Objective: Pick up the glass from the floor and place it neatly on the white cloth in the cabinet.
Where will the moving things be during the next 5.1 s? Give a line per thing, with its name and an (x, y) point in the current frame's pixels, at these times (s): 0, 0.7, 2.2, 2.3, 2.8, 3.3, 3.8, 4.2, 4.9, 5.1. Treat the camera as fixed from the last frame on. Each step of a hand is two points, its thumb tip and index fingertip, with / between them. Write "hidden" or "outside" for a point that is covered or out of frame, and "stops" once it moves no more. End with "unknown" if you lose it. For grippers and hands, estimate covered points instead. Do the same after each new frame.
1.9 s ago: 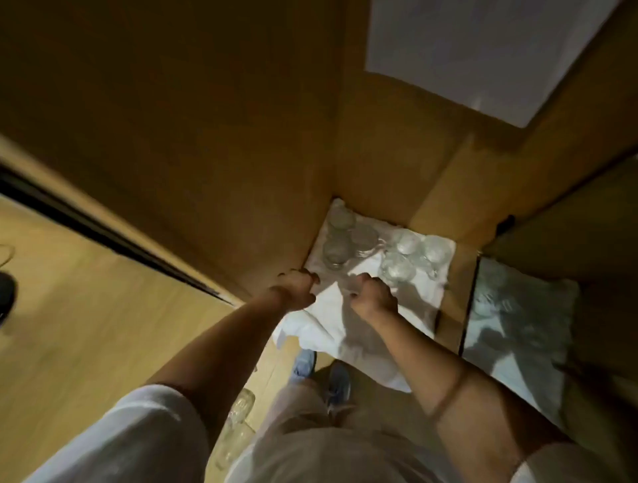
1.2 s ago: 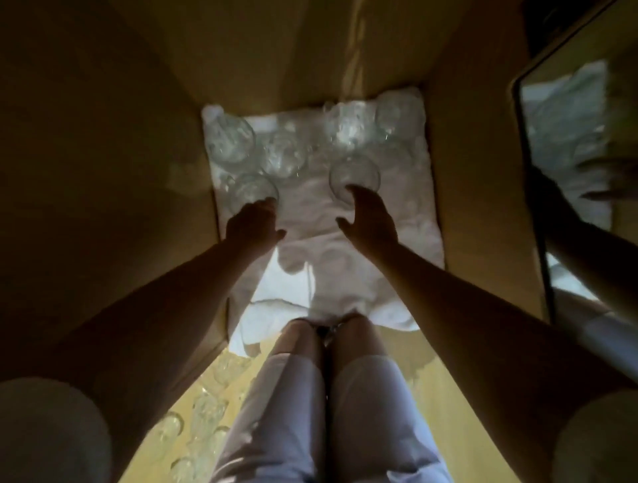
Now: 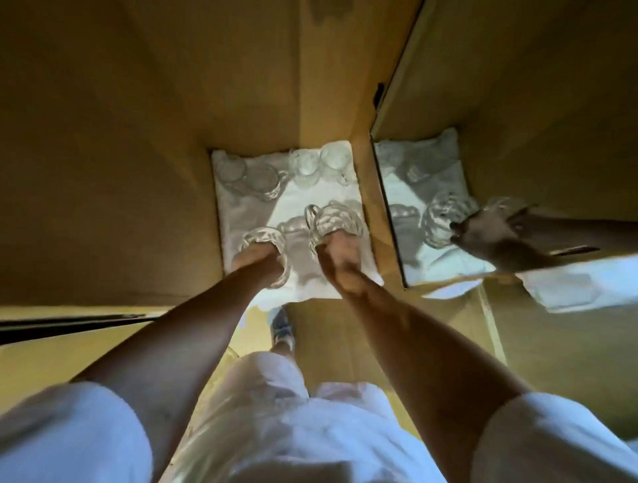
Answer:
dimpled glass mug: (264, 255) (431, 414) outside outside (608, 117) (617, 115) (626, 114) outside outside outside
dimpled glass mug: (336, 228) (539, 418) outside outside outside outside outside outside outside outside
left hand: (278, 260)/(272, 258) (440, 418)/(434, 410) outside outside (623, 158)/(560, 120) unknown
right hand: (326, 241)/(331, 233) (536, 420)/(521, 405) outside outside outside outside outside outside outside outside

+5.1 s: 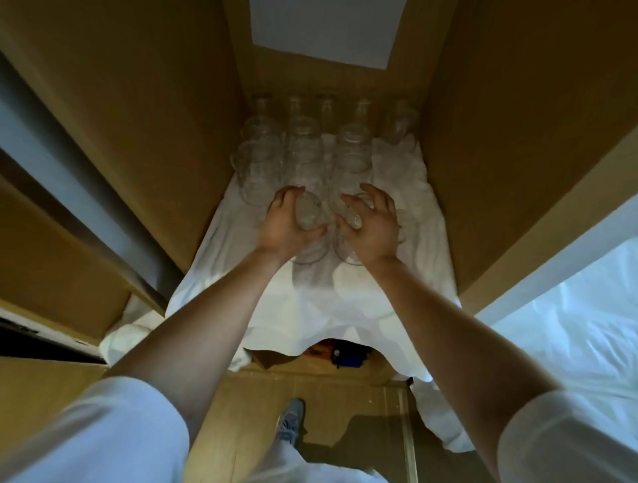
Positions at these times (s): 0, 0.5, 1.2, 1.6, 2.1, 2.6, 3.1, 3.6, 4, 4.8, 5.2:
dimpled glass mug: (309, 226) (307, 225) (305, 223) (349, 224) (349, 224) (351, 223) (353, 228) (347, 226) (371, 213) (385, 214) (384, 219)
dimpled glass mug: (354, 231) (357, 232) (362, 228) (413, 165) (393, 178) stops
left hand: (327, 225)/(300, 189) (325, 226)/(296, 187) (317, 241)/(287, 205) (354, 251)/(338, 207) (355, 248)/(342, 208) (355, 252)/(341, 209) (354, 258)/(341, 209) (350, 269)/(339, 209) (367, 258)/(363, 215) (367, 243)/(362, 206) (342, 257)/(344, 229)
right hand: (336, 214)/(345, 199) (352, 226)/(346, 203) (350, 234)/(388, 201) (398, 173)/(437, 149) (391, 189)/(415, 154) (377, 199)/(420, 170) (387, 216)/(395, 212) (330, 234)/(378, 215) (358, 218)/(405, 204) (372, 224)/(421, 206) (365, 230)/(431, 221)

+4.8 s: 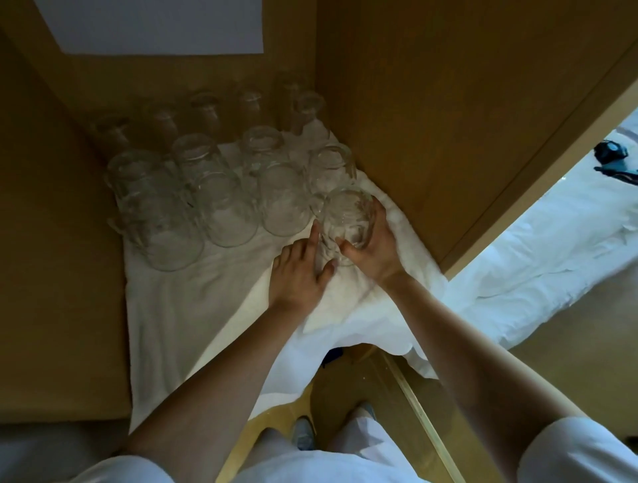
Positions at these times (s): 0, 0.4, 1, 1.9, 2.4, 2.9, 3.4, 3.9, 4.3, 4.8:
dimpled glass mug: hidden hidden hidden (69, 343) (69, 343) (69, 343) (69, 343) (66, 349) (53, 400) outside
dimpled glass mug: hidden hidden hidden (95, 345) (95, 345) (95, 345) (95, 345) (97, 347) (98, 367) (1, 420)
left hand: (335, 260)/(311, 220) (321, 291)/(300, 253) outside/(239, 476) outside outside outside (46, 366)/(37, 349) (67, 358)/(68, 352) (51, 399)/(57, 398) outside
right hand: (332, 238)/(369, 198) (329, 248)/(384, 209) (312, 439)/(293, 418) outside outside (34, 379)/(46, 346) (70, 371)/(80, 347) (82, 366)/(91, 362) (82, 381)/(93, 380) outside

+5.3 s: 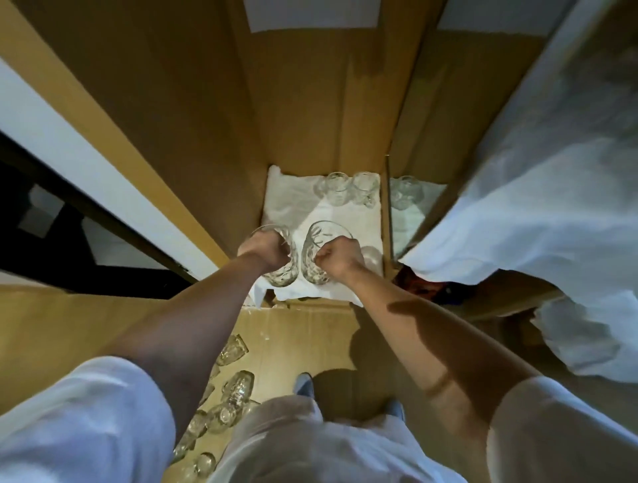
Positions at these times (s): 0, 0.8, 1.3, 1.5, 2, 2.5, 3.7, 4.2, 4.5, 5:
dimpled glass mug: (276, 255) (474, 308) (525, 181) (521, 156) (532, 137) (530, 142) (535, 152) (556, 154) (564, 141) (559, 152)
dimpled glass mug: (325, 253) (572, 297) (611, 192) (616, 156) (590, 144) (586, 140) (605, 142) outside (622, 118) (607, 146)
left hand: (288, 252)/(283, 253) (506, 319)/(504, 316) (561, 181)/(555, 180) (555, 164)/(544, 163) (560, 158)/(556, 134) (539, 178)/(478, 150) (545, 191)/(487, 166) (526, 187)/(513, 132) (536, 151)/(558, 96) (551, 147)/(580, 85)
right hand: (318, 257)/(318, 262) (589, 294)/(611, 307) outside/(631, 209) (631, 165)/(607, 176) (598, 158)/(588, 145) (580, 190)/(595, 159) (576, 179)/(599, 148) (612, 144)/outside (613, 135)/(614, 82) (585, 149)/(579, 101)

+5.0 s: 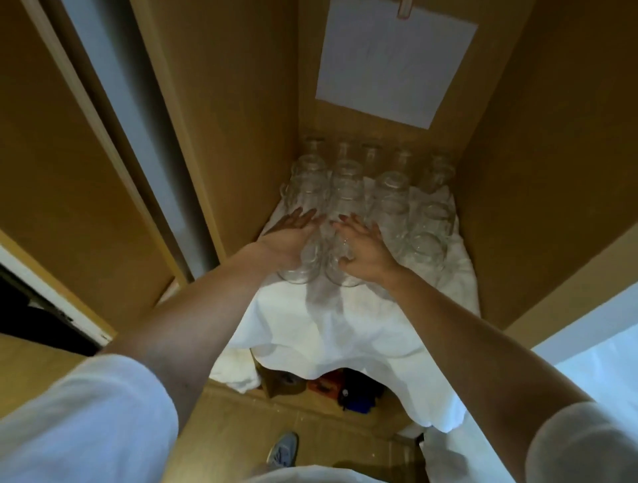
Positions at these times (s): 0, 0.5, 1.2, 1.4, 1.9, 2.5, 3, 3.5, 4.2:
dimpled glass mug: (300, 254) (300, 248) (297, 235) (294, 230) (295, 232) (293, 227) (295, 232) stops
dimpled glass mug: (346, 256) (347, 251) (342, 239) stops
left hand: (302, 250)/(322, 207) (303, 275)/(282, 245) (311, 258)/(273, 234) (308, 253)/(271, 230) (313, 252)/(264, 235) (306, 250)/(265, 236) (336, 301)/(307, 274) (411, 274)/(382, 235) (412, 271)/(406, 246)
right hand: (339, 257)/(331, 219) (332, 274)/(372, 242) (330, 262)/(363, 230) (326, 259)/(361, 229) (327, 262)/(362, 242) (323, 258)/(359, 244) (363, 293)/(358, 281) (404, 279)/(444, 271) (426, 281)/(444, 268)

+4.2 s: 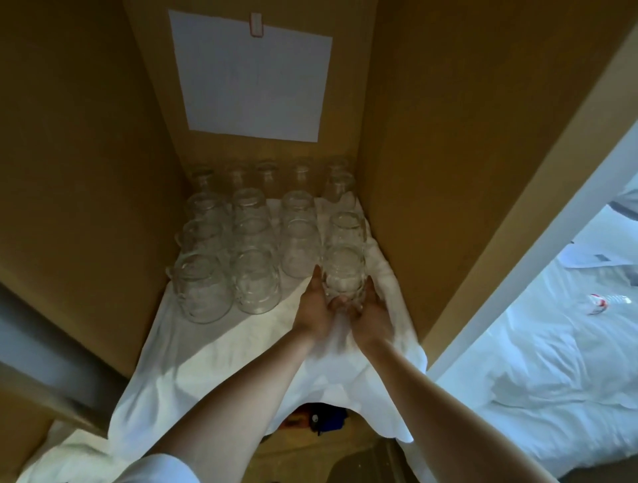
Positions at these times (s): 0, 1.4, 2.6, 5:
dimpled glass mug: hidden (177, 321) (177, 321) (65, 340)
dimpled glass mug: hidden (210, 316) (210, 316) (132, 339)
left hand: (339, 290)/(326, 265) outside (64, 339)/(79, 328) (56, 347)/(63, 342)
right hand: (354, 295)/(367, 275) outside (103, 329)/(118, 306) (101, 351)/(112, 351)

